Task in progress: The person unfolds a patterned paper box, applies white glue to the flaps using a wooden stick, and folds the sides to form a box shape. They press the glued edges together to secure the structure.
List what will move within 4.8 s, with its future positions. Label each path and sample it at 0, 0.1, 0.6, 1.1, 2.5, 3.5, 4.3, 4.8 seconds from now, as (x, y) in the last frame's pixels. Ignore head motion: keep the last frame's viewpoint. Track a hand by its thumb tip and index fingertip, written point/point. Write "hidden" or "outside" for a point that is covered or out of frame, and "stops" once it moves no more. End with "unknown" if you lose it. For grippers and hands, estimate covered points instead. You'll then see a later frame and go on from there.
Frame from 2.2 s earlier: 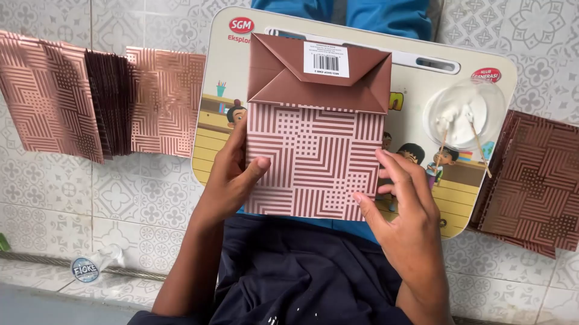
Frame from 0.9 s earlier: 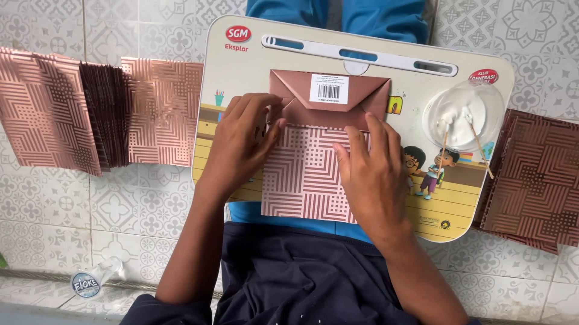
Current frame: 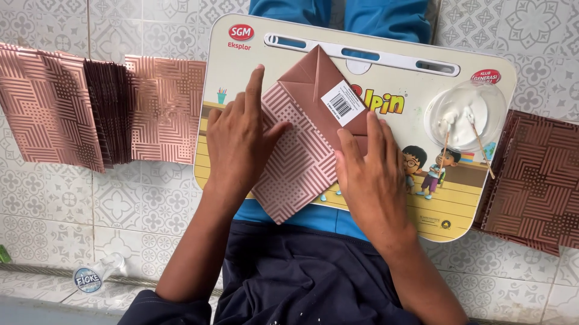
pink patterned paper bag: (306, 135) (301, 134) (300, 118) (319, 109) (339, 135) (345, 138) stops
left hand: (289, 126)/(259, 67) (287, 120)/(261, 67) (310, 127)/(316, 87) (277, 169)/(281, 117) (297, 131)/(300, 109) (338, 153)/(381, 144) (338, 159)/(383, 129) (336, 155)/(382, 132)
right hand: (339, 158)/(345, 129) (335, 168)/(347, 137) (329, 190)/(320, 155) (324, 181)/(353, 145) (330, 225)/(340, 173) (346, 223)/(350, 163) (346, 225)/(349, 170) (465, 180)/(471, 148)

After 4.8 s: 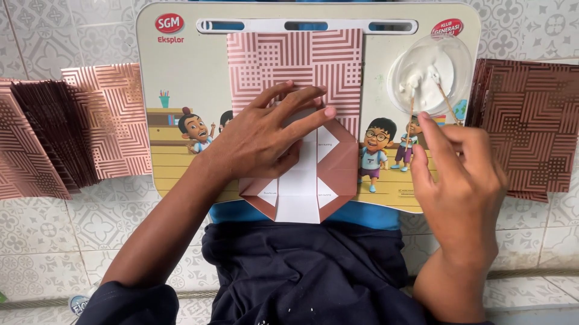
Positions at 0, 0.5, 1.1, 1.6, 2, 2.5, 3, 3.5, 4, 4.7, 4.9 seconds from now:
wooden glue stick: (410, 116) (435, 111) (485, 97) (480, 93) (476, 114) (382, 136) (375, 134) (376, 135) (375, 137) stops
right hand: (424, 148)/(423, 115) (430, 106)/(434, 103) (494, 92)/(504, 91) (492, 87)/(500, 88) (505, 111)/(510, 113) (386, 136)/(396, 133) (371, 132)/(382, 129) (372, 133)/(381, 130) (369, 134)/(379, 132) (365, 133)/(374, 131) (371, 138)/(379, 136)

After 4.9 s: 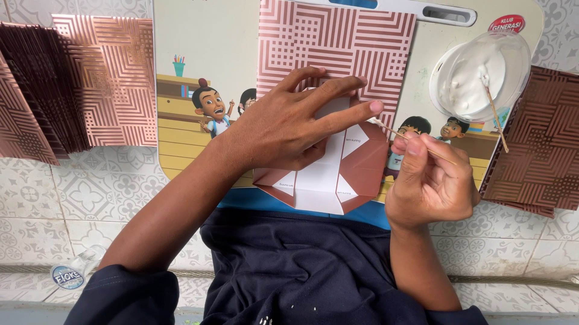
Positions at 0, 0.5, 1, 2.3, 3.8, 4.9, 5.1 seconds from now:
wooden glue stick: (414, 143) (411, 144) (410, 146) (407, 137) (413, 147) (418, 154) (421, 155)
right hand: (417, 139)/(427, 138) (417, 144)/(427, 143) (416, 143)/(427, 143) (411, 131)/(422, 131) (421, 144)/(436, 148) (423, 151)/(439, 154) (428, 154)/(444, 158)

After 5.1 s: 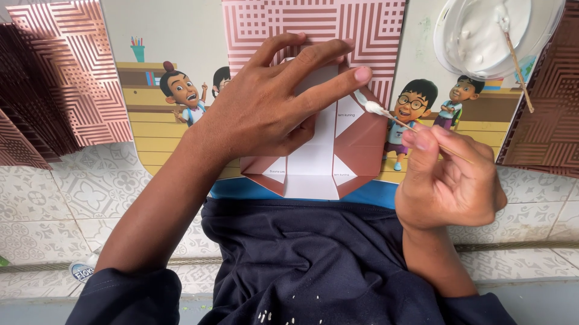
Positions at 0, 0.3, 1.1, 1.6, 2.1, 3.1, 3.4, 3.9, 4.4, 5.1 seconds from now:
wooden glue stick: (416, 132) (465, 134) (386, 143) (390, 143) (392, 144) (539, 67) (540, 68) (532, 66) (435, 93) (322, 125)
left hand: (310, 112)/(364, 73) (308, 110)/(363, 77) (303, 117)/(344, 50) (284, 80)/outside (269, 97)/(269, 77) (264, 126)/(274, 77) (264, 124)/(274, 78) (266, 128)/(271, 78) (265, 129)/(275, 79) (263, 138)/(277, 80)
right hand: (426, 130)/(443, 133) (491, 139)/(502, 131) (410, 137)/(411, 126) (413, 133)/(412, 124) (415, 133)/(413, 124) (578, 79)/outside (567, 71)/outside (556, 69)/(575, 52) unknown

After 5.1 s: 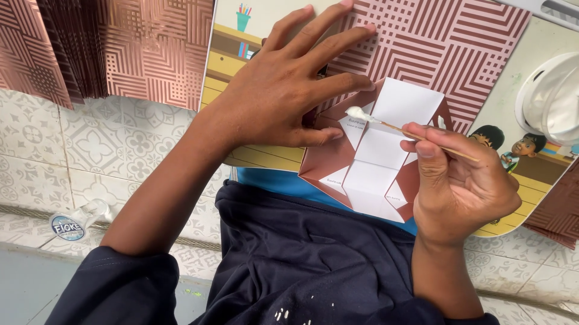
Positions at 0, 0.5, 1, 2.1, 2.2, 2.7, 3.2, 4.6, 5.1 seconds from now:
left hand: (331, 133)/(371, 81) (331, 137)/(373, 81) (333, 135)/(373, 83) (337, 137)/(368, 85) (337, 136)/(367, 85) (336, 136)/(371, 83) (331, 136)/(374, 83) (323, 144)/(370, 80) (323, 142)/(370, 80)
right hand: (419, 142)/(437, 135) (417, 142)/(436, 137) (410, 142)/(429, 136) (417, 137)/(435, 134) (414, 136)/(432, 132) (422, 142)/(440, 139) (429, 141)/(446, 137) (406, 138)/(420, 135) (410, 139)/(425, 134)

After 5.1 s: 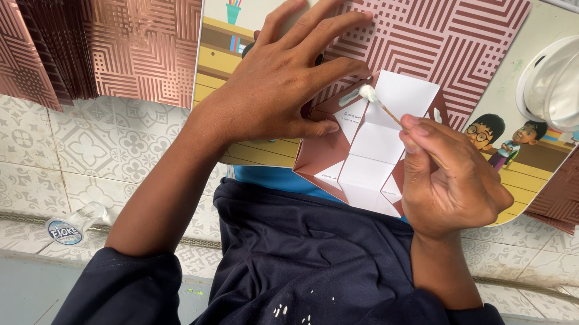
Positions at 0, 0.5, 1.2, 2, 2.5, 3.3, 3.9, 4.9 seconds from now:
wooden glue stick: (405, 129) (414, 131) (406, 132) (406, 130) (409, 131) outside (577, 131) outside
left hand: (319, 136)/(365, 71) (319, 133)/(361, 71) (318, 135)/(361, 71) (319, 135)/(362, 72) (316, 137)/(363, 70) (327, 130)/(357, 72) (326, 132)/(356, 72) (324, 137)/(354, 66)
right hand: (407, 131)/(422, 125) (420, 136)/(435, 130) (411, 135)/(426, 130) (410, 134)/(425, 128) (411, 134)/(427, 128) outside (564, 138)/outside (468, 158)/(487, 104)

